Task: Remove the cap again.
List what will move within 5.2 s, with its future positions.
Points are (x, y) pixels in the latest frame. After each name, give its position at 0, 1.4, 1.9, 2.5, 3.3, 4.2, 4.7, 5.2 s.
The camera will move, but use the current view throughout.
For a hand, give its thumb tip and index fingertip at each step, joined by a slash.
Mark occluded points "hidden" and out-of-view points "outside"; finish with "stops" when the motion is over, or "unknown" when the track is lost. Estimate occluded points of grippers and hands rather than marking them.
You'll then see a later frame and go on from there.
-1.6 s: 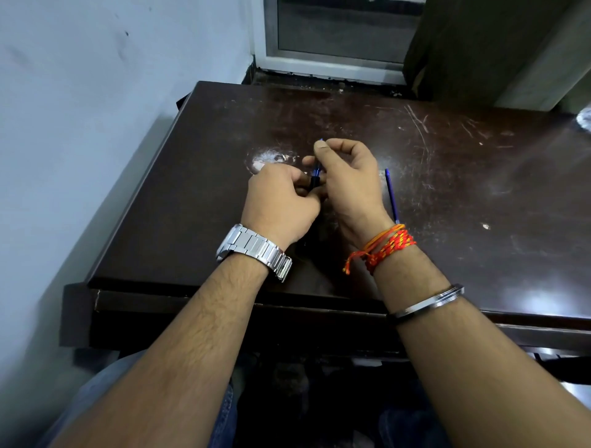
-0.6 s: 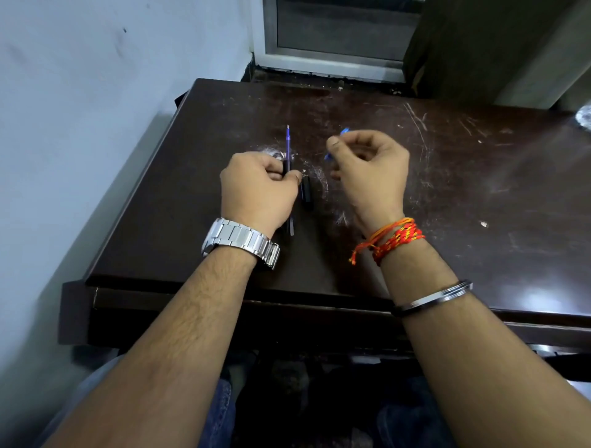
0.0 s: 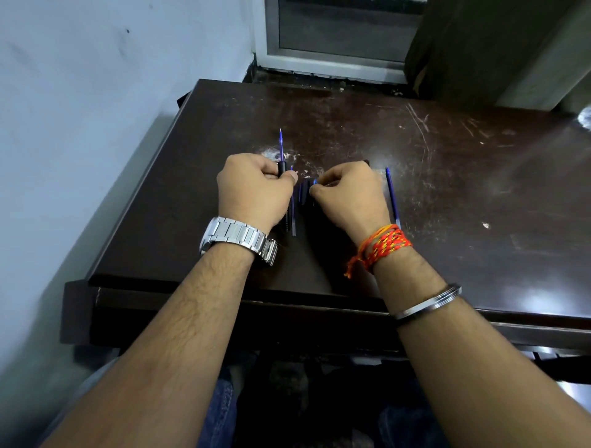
black pen barrel: (284, 185) (265, 166) (277, 176) (277, 185) hidden (290, 164) (303, 193) (307, 197)
blue ink refill: (282, 150) (333, 147) (303, 174) (280, 225) stops
blue ink refill: (392, 197) (392, 197) (392, 197) (392, 197) (392, 197) hidden hidden (390, 175)
left hand: (293, 169)/(286, 181) (278, 165)/(273, 188) (296, 184)/(294, 192) (288, 199)/(279, 204) (281, 197)/(268, 201) (301, 166)/(310, 164) (324, 170)/(307, 164) (326, 174)/(309, 169)
right hand: (316, 184)/(313, 186) (342, 135)/(336, 149) (305, 162)/(302, 184) (310, 187)/(306, 188) (303, 183)/(302, 182) (368, 168)/(358, 169) (382, 185)/(389, 189) (389, 188)/(395, 187)

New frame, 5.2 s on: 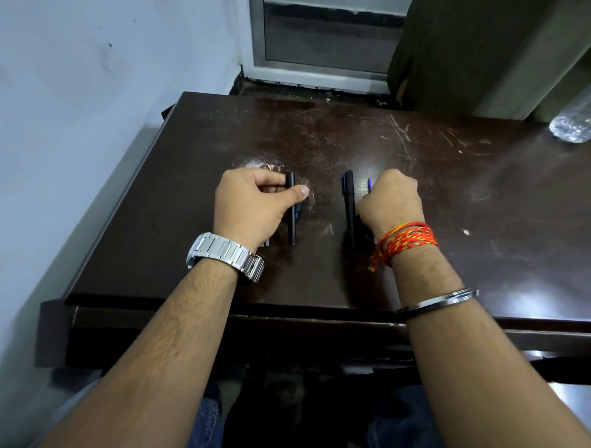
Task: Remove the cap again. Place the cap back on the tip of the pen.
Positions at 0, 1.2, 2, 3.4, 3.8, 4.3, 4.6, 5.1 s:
black pen barrel: (291, 208) (314, 228) (273, 193) (301, 232) (301, 224) (293, 216) (294, 212) (296, 210)
black pen grip with blue tip: (298, 212) (298, 212) (298, 212) (316, 149) (309, 153) (300, 161) stops
blue ink refill: (370, 186) (327, 151) (264, 141) (309, 182) (306, 179) hidden hidden hidden
left hand: (309, 185)/(292, 181) (317, 209)/(330, 210) (273, 171)/(282, 165) (313, 212)/(319, 203) (308, 205)/(314, 197) (304, 196)/(309, 184) (304, 192)/(303, 181) (313, 191)/(293, 184)
right hand: (373, 197)/(378, 197) (328, 144)/(323, 151) (314, 180)/(316, 194) (317, 147)/(314, 150) (311, 155)/(305, 158) (303, 161)/(297, 169) (291, 158)/(314, 172) (291, 164)/(302, 160)

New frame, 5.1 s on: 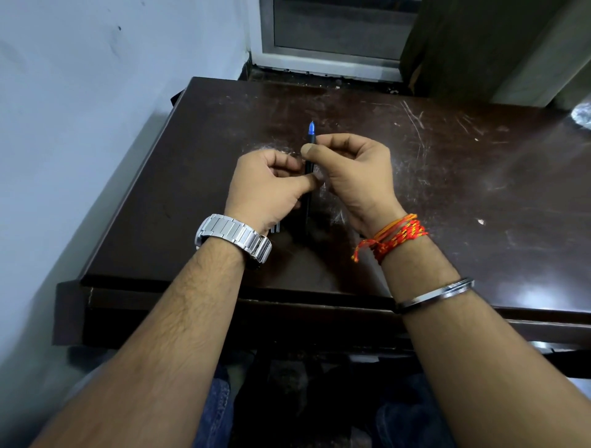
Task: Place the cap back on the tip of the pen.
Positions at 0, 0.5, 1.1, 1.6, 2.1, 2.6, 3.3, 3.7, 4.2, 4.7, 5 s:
black pen barrel: (307, 196) (305, 199) (305, 198) (311, 204) (306, 205) (305, 206) (302, 205) (305, 203) (296, 194) (288, 194) (295, 202)
black pen grip with blue tip: (311, 140) (309, 141) (306, 143) (309, 146) (308, 146) (308, 147) (308, 150) (309, 150) (296, 143) (286, 143) (295, 151)
left hand: (325, 177)/(304, 170) (326, 168)/(319, 172) (328, 175)/(312, 175) (323, 171)/(312, 176) (321, 171)/(309, 175) (315, 172)/(308, 183) (323, 176)/(311, 178) (318, 166)/(313, 178) (307, 164)/(300, 168) (302, 160)/(289, 166) (309, 170)/(295, 171)
right hand: (303, 149)/(314, 145) (307, 144)/(309, 146) (302, 146)/(311, 152) (304, 148)/(307, 145) (302, 149)/(304, 147) (303, 149)/(303, 150) (306, 153)/(299, 160) (310, 150)/(298, 154) (322, 162)/(310, 155) (302, 186)/(294, 188) (304, 190)/(312, 191)

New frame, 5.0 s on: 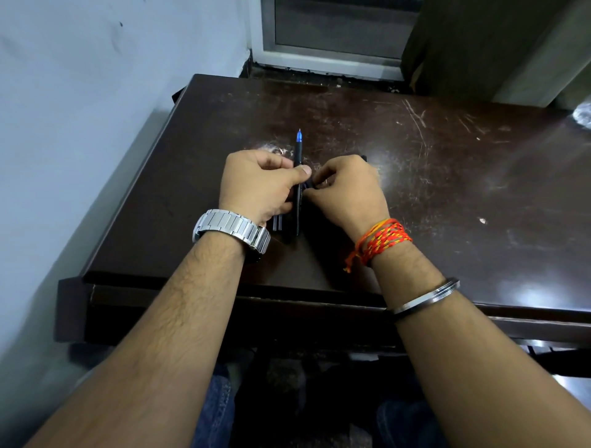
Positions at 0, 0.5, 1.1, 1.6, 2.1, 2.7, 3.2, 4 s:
black pen barrel: (297, 200) (316, 214) (311, 206) (308, 202) (307, 203) (302, 188) (373, 195) (372, 208)
black pen grip with blue tip: (298, 149) (322, 161) hidden hidden hidden hidden hidden hidden
black pen cap with blue clip: (309, 185) (343, 129) (320, 141) (315, 144) (312, 144) (303, 128) (378, 147) (372, 170)
left hand: (311, 168)/(297, 169) (330, 188)/(322, 177) (326, 181)/(318, 172) (318, 175)/(311, 165) (314, 174)/(291, 153) (311, 157)/(288, 149) (295, 165)/(280, 158) (292, 197)/(280, 197)
right hand: (306, 188)/(314, 189) (337, 135)/(341, 130) (322, 150)/(327, 112) (315, 155)/(307, 122) (311, 156)/(302, 121) (291, 186)/(301, 173) (370, 179)/(372, 179) (368, 190)/(375, 195)

